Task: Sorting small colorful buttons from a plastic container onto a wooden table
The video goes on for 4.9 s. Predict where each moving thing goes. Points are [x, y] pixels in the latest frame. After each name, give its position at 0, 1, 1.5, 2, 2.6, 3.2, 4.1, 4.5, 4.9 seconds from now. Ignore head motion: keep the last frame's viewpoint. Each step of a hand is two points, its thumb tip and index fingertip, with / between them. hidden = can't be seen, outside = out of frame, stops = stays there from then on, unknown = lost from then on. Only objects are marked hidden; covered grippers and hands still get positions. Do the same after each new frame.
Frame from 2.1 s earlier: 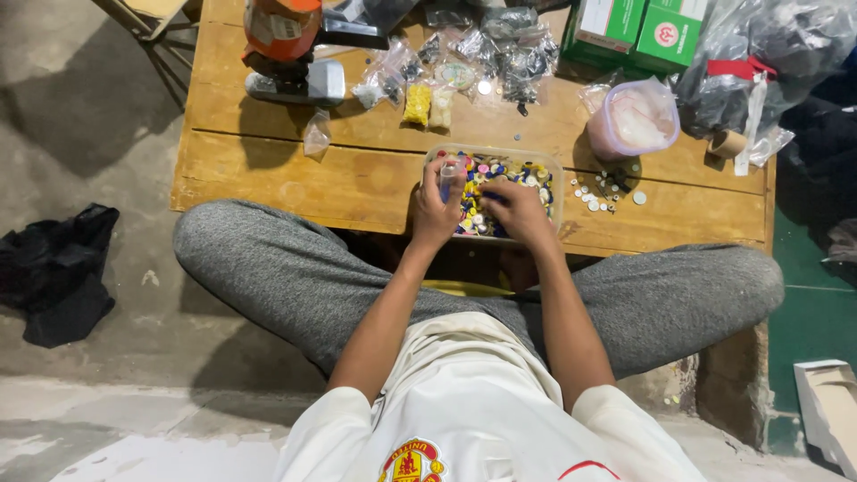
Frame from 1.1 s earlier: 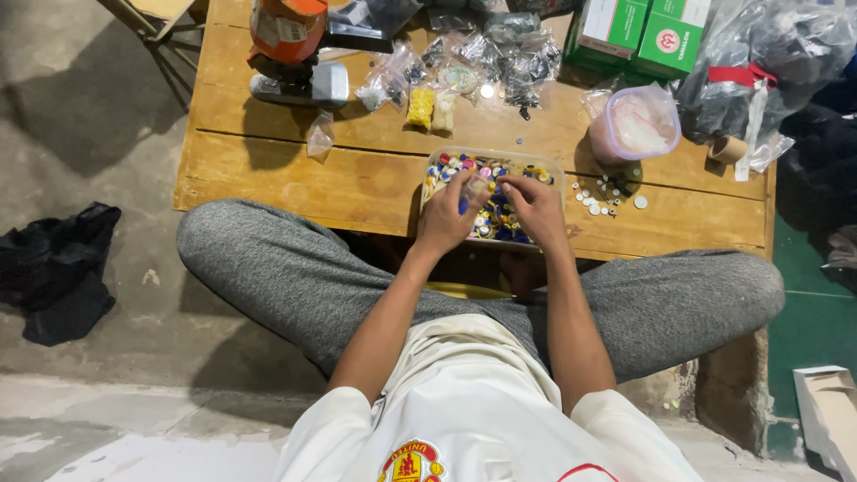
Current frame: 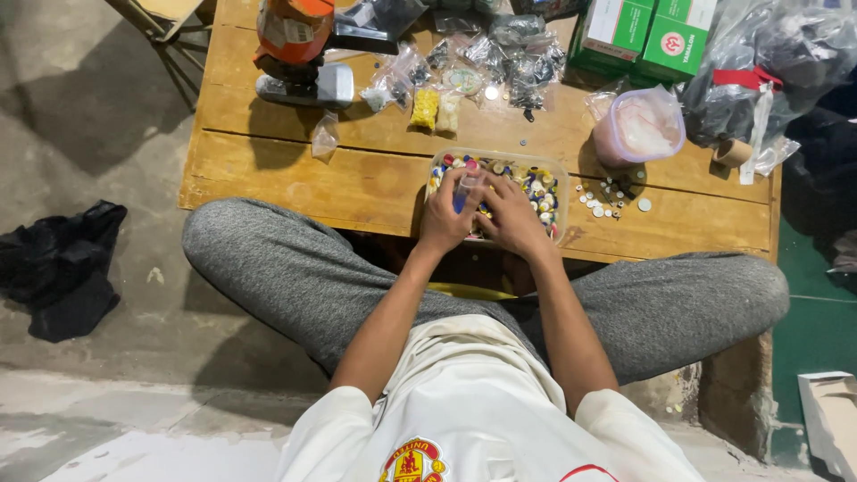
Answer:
small clear plastic bag of blue buttons: [467, 190] [469, 191] [479, 195] [483, 200] [489, 196] [493, 193] [462, 183] [470, 191] [473, 191]
left hand: [484, 189]/[474, 172] [489, 191]/[476, 175] [500, 204]/[480, 175] [502, 212]/[488, 181] [493, 220]/[498, 177] [494, 217]/[493, 191] [482, 192]/[461, 166] [488, 202]/[474, 172] [490, 201]/[475, 170]
right hand: [476, 216]/[474, 190] [511, 185]/[505, 176] [504, 198]/[499, 184] [504, 192]/[508, 181] [505, 198]/[503, 186] [518, 188]/[518, 174] [514, 182]/[510, 172] [515, 189]/[510, 175] [513, 183]/[509, 168]

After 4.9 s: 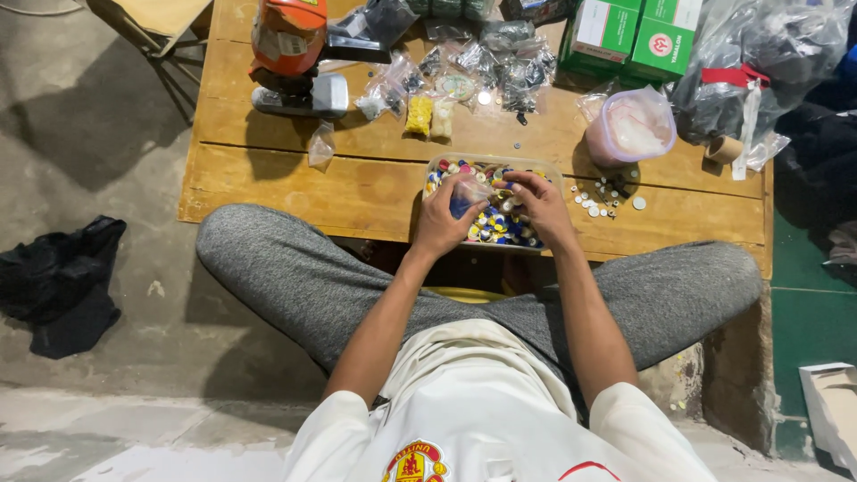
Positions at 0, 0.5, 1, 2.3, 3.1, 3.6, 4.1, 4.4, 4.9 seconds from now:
small clear plastic bag of blue buttons: [469, 197] [474, 200] [457, 194] [454, 190] [462, 192] [471, 200] [452, 190] [454, 191] [459, 192]
left hand: [486, 206]/[470, 176] [493, 209]/[480, 184] [473, 192]/[467, 169] [471, 191]/[458, 166] [481, 195]/[467, 170] [490, 210]/[476, 183] [463, 184]/[459, 173] [469, 187]/[461, 173] [474, 190]/[466, 177]
right hand: [508, 187]/[503, 173] [507, 191]/[502, 183] [492, 188]/[488, 176] [506, 194]/[502, 184] [501, 201]/[498, 191] [514, 183]/[510, 176] [470, 219]/[458, 206] [492, 204]/[491, 192] [516, 192]/[512, 178]

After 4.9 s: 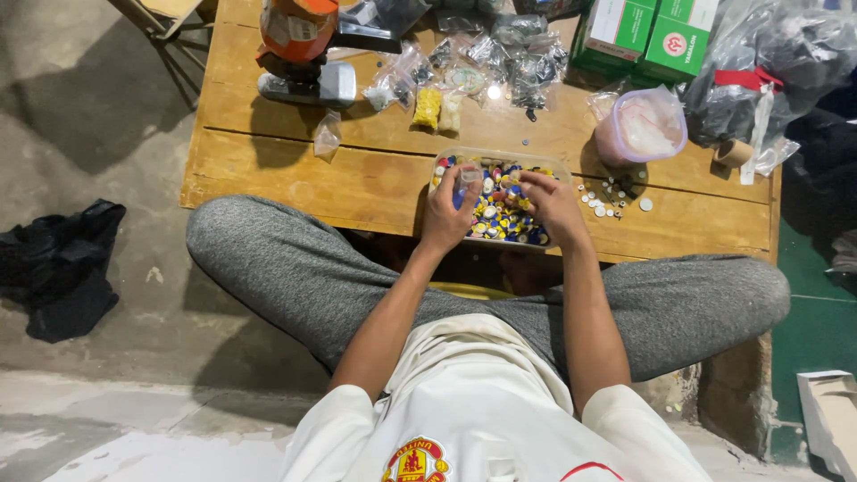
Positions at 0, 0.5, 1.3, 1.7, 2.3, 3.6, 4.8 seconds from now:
small clear plastic bag of blue buttons: [467, 185] [469, 186] [489, 205] [474, 189] [474, 189] [483, 196] [469, 189]
left hand: [482, 184]/[474, 169] [486, 185]/[477, 170] [491, 223]/[498, 186] [488, 190]/[482, 170] [487, 192]/[480, 171] [495, 204]/[492, 181] [484, 186]/[477, 171]
right hand: [523, 187]/[520, 173] [511, 200]/[508, 180] [498, 190]/[499, 186] [474, 209]/[479, 197] [511, 183]/[501, 172] [516, 184]/[509, 173] [507, 187]/[504, 172]

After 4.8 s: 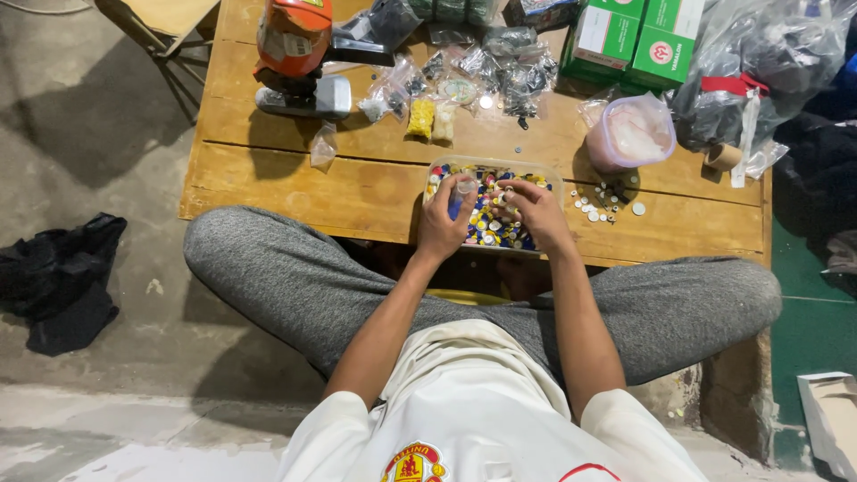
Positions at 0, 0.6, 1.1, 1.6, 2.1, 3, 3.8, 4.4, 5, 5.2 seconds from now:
small clear plastic bag of blue buttons: [462, 195] [462, 196] [462, 195] [463, 195] [461, 195] [474, 201] [467, 197] [467, 198] [476, 202] [480, 207]
left hand: [477, 193]/[470, 178] [476, 194]/[470, 178] [477, 194]/[469, 178] [476, 195]/[470, 179] [476, 193]/[470, 176] [487, 207]/[482, 186] [480, 199]/[475, 181] [482, 199]/[476, 181] [491, 209]/[485, 186] [491, 217]/[489, 191]
right hand: [500, 193]/[497, 179] [511, 194]/[504, 179] [505, 201]/[511, 175] [501, 199]/[493, 190] [483, 208]/[481, 203] [512, 184]/[503, 176] [501, 194]/[493, 183] [497, 192]/[499, 177] [504, 196]/[504, 185] [498, 197]/[500, 185]

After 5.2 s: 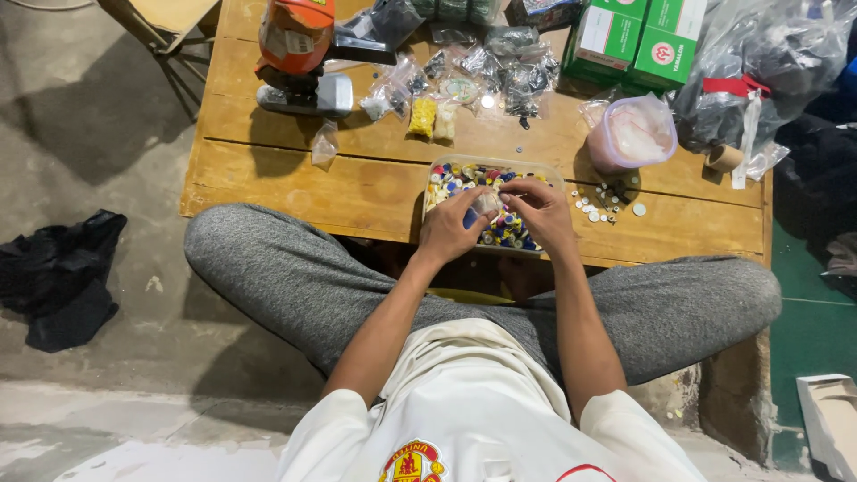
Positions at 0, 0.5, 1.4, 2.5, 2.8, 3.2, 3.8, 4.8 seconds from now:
small clear plastic bag of blue buttons: [482, 206] [475, 202] [461, 190] [476, 200] [485, 206] [468, 195] [467, 197] [477, 206]
left hand: [493, 217]/[491, 191] [493, 211]/[481, 182] [477, 199]/[460, 172] [497, 212]/[482, 179] [499, 219]/[491, 189] [484, 195]/[477, 183] [483, 199]/[475, 185] [493, 216]/[482, 198]
right hand: [500, 197]/[502, 185] [507, 188]/[506, 182] [513, 189]/[508, 177] [502, 202]/[502, 189] [503, 198]/[502, 186] [518, 195]/[505, 186] [509, 205]/[506, 197] [518, 187]/[511, 181]

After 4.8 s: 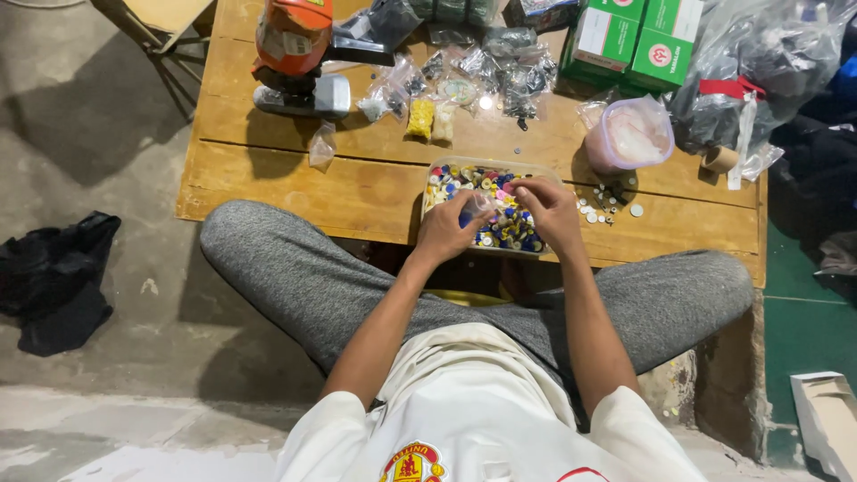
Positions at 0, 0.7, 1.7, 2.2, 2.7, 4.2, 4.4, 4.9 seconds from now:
left hand: [493, 218]/[482, 200] [485, 221]/[481, 179] [491, 210]/[477, 183] [491, 212]/[487, 195] stops
right hand: [517, 189]/[510, 183] [512, 196]/[504, 187] [510, 206]/[503, 193] [506, 197]/[505, 187] [518, 187]/[512, 180] [502, 194]/[504, 179] [503, 200]/[503, 189] [511, 204]/[513, 196]

